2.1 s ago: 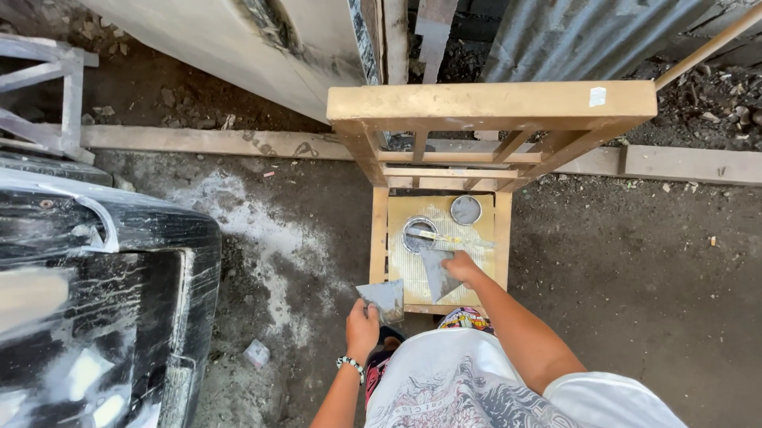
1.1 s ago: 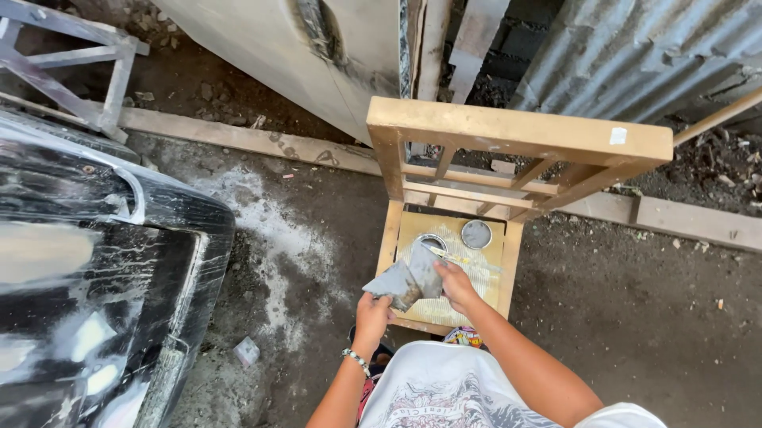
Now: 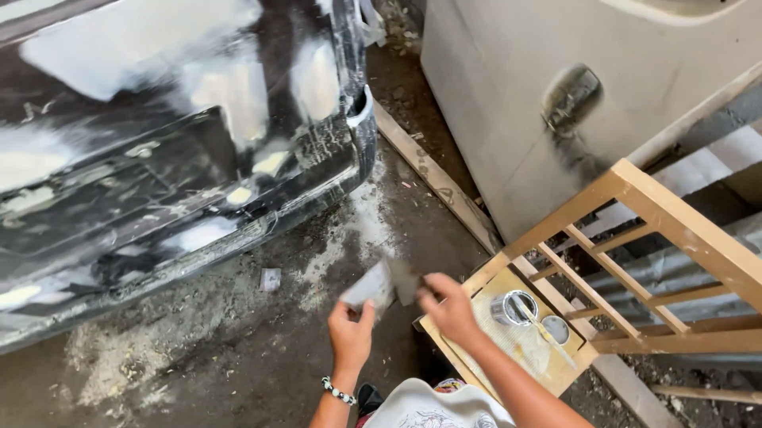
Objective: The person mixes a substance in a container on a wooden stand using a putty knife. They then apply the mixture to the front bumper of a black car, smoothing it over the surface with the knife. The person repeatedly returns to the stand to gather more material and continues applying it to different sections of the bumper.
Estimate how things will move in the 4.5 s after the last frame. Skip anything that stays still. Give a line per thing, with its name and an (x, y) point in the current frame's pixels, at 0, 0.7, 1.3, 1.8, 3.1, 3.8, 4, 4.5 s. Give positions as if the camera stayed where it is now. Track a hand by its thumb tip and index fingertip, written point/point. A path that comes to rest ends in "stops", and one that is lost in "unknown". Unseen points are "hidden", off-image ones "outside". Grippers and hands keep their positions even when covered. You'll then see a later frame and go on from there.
metal putty scraper: (370, 289) (326, 346) (349, 366) (361, 415) (296, 354) (343, 337) (368, 316) (429, 275)
metal putty scraper: (405, 281) (327, 336) (346, 373) (362, 413) (302, 390) (350, 362) (375, 339) (433, 295)
left hand: (371, 303)/(363, 291) (311, 333)/(334, 301) (333, 346)/(350, 341) (356, 392)/(374, 386) (284, 360)/(305, 319) (333, 340)/(349, 306) (362, 317)/(379, 290) (425, 279)/(439, 264)
right hand: (424, 295)/(426, 288) (343, 362)/(325, 333) (343, 383)/(340, 354) (362, 403)/(349, 377) (325, 392)/(296, 364) (363, 374)/(344, 340) (385, 356)/(374, 319) (438, 310)/(439, 278)

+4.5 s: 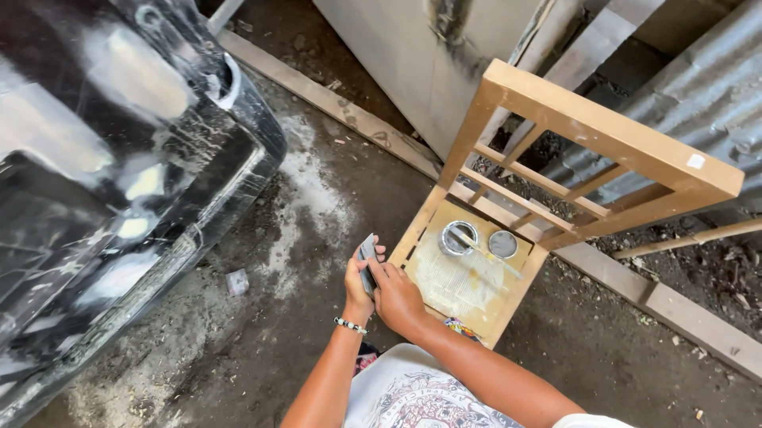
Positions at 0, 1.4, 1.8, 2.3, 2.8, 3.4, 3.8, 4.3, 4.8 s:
metal putty scraper: (367, 256) (407, 272) (393, 269) (370, 283) (339, 296) (321, 270) (240, 296) (230, 307) (250, 313)
metal putty scraper: (370, 278) (454, 262) (433, 283) (415, 254) (383, 285) (332, 300) (309, 314) (297, 335) (258, 354)
left hand: (362, 261)/(375, 240) (409, 248)/(423, 247) (401, 237)/(405, 246) (371, 239)/(381, 244) (320, 254)/(328, 258) (272, 286)/(300, 285) (285, 359)/(276, 317) (241, 357)/(212, 302) (227, 313)/(224, 294)
right hand: (380, 291)/(370, 260) (461, 249)/(462, 247) (433, 260)/(435, 270) (422, 241)/(428, 225) (384, 269)/(376, 271) (349, 289)/(346, 289) (307, 284)/(286, 277) (293, 302)/(279, 303) (272, 329)/(273, 330)

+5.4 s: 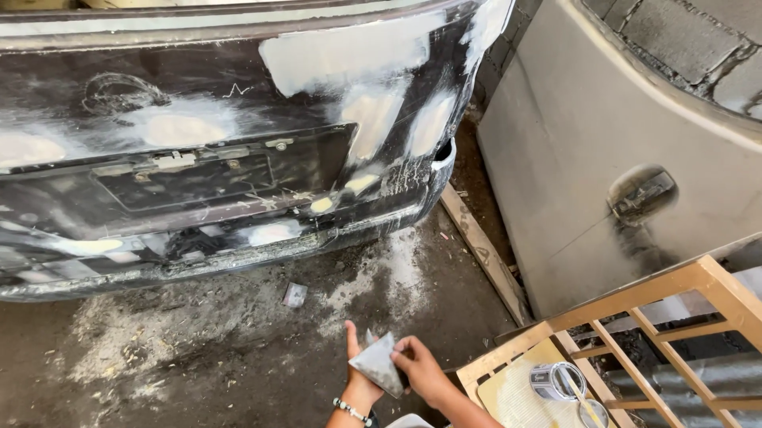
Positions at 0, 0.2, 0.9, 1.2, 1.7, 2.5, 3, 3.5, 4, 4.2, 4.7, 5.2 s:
metal putty scraper: (371, 340) (371, 347) (363, 339) (343, 304) (352, 304) (349, 299) (343, 300) (346, 295) (350, 294) (350, 292) (341, 292) (343, 293)
metal putty scraper: (380, 364) (371, 369) (388, 328) (381, 310) (360, 330) (356, 319) (351, 321) (355, 317) (357, 316) (352, 321) (345, 325) (353, 322)
left hand: (345, 324)/(384, 332) (337, 333)/(386, 344) (347, 312)/(370, 314) (322, 292)/(335, 274) (330, 302)/(353, 286) (328, 297)/(353, 283) (316, 295)/(343, 278) (321, 290)/(352, 276) (325, 290)/(358, 275) (325, 288)/(357, 274) (308, 284)/(343, 267) (310, 278)/(354, 263)
right hand: (392, 353)/(395, 352) (377, 386)/(384, 360) (397, 343)/(393, 329) (398, 320)/(399, 314) (374, 336)/(355, 305) (370, 324)/(352, 293) (368, 333)/(351, 304) (372, 325)/(354, 297) (374, 324)/(354, 292) (372, 334)/(350, 303) (373, 344)/(350, 316) (385, 348)/(359, 319)

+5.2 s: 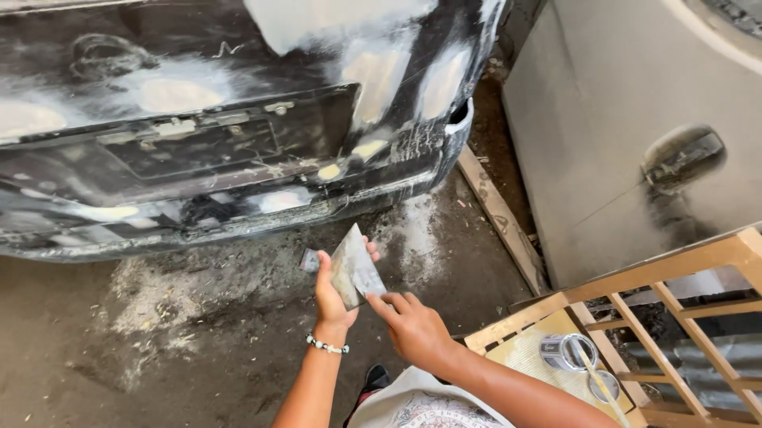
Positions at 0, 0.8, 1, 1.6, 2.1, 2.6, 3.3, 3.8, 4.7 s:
metal putty scraper: (354, 267) (363, 260) (378, 260) (376, 261) (397, 268) (405, 262) (389, 274) (403, 281) (419, 342)
metal putty scraper: (363, 297) (394, 282) (390, 291) (392, 295) (404, 297) (414, 304) (403, 327) (404, 331) (462, 329)
left hand: (320, 251)/(365, 236) (320, 246)/(366, 223) (340, 255)/(374, 225) (338, 261)/(379, 231) (378, 269)/(401, 247) (398, 279)/(412, 254) (390, 281)/(400, 280) (403, 300)/(424, 301) (431, 316)/(446, 335)
right hand: (396, 324)/(369, 295) (427, 314)/(403, 281) (417, 319)/(396, 285) (417, 322)/(399, 290) (423, 312)/(404, 278) (431, 308)/(414, 272) (423, 350)/(397, 331) (419, 352)/(393, 335) (470, 349)/(458, 329)

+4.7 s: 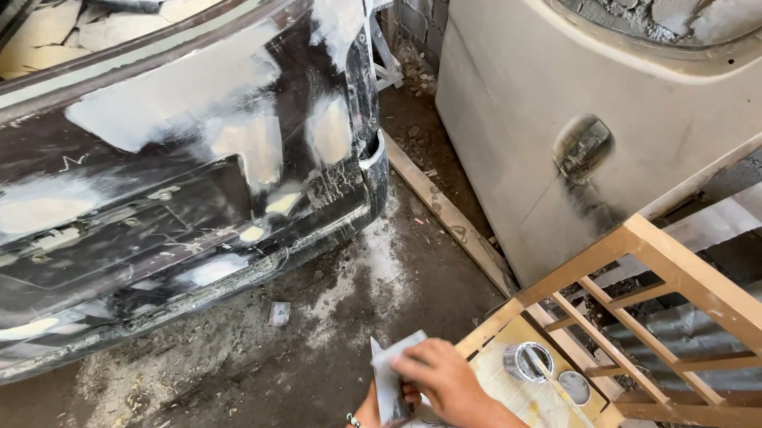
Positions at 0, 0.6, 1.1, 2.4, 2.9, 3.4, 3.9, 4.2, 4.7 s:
metal putty scraper: (383, 383) (390, 372) (414, 344) (457, 341) (468, 343) (474, 341) (482, 340) (485, 339) (493, 340)
metal putty scraper: (401, 360) (415, 342) (472, 368) (521, 394) (523, 394) (532, 418) (537, 419) (530, 418) (551, 423)
wooden stirring stick: (557, 386) (557, 386) (557, 386) (557, 386) (572, 337) (560, 358) (568, 348) (569, 339) (587, 338)
left hand: (392, 352)/(408, 368) (402, 355)/(407, 373) (407, 322)/(416, 333) (447, 332)/(441, 330) (458, 334)/(454, 325) (464, 332)/(464, 324) (468, 331)/(469, 321) (477, 332)/(475, 325) (482, 330)/(486, 322)
right hand: (414, 378)/(395, 361) (430, 357)/(417, 334) (487, 346)/(485, 347) (537, 371)/(530, 370) (541, 360)/(538, 363) (549, 389)/(535, 397) (549, 383)/(541, 383) (534, 383)/(532, 374) (559, 377)/(554, 376)

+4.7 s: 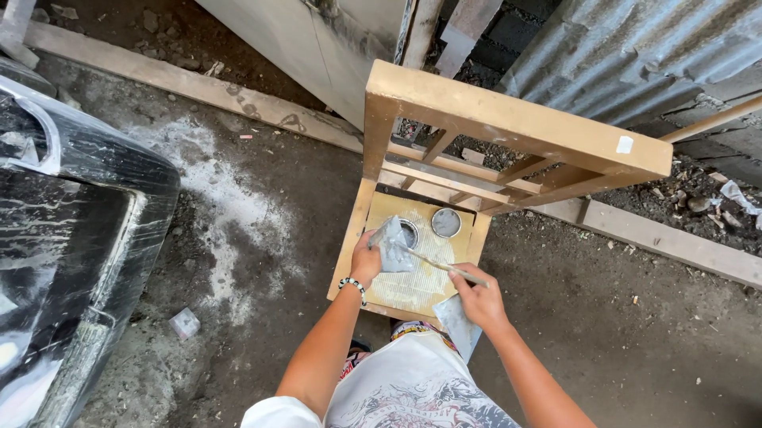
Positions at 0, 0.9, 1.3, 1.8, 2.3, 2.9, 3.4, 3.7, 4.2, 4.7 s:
metal putty scraper: (392, 246) (385, 247) (384, 249) (285, 309) (69, 413) (23, 425) (12, 378) outside outside outside
metal putty scraper: (458, 325) (434, 290) (430, 288) (317, 266) (223, 362) (113, 358) outside (53, 307) (50, 305) outside
wooden stirring stick: (443, 266) (442, 247) (452, 251) (452, 251) (452, 251) (452, 251) hidden hidden hidden hidden
left hand: (376, 246)/(377, 232) (368, 248)/(370, 236) (365, 246)/(367, 239) (267, 307)/(261, 311) outside outside/(18, 425) outside outside outside outside
right hand: (451, 275)/(448, 271) (437, 250)/(441, 253) (442, 280)/(446, 265) (330, 269)/(328, 252) (224, 343)/(224, 329) (105, 360)/(106, 339) outside (44, 320)/(46, 313) (40, 296)/(41, 287) outside

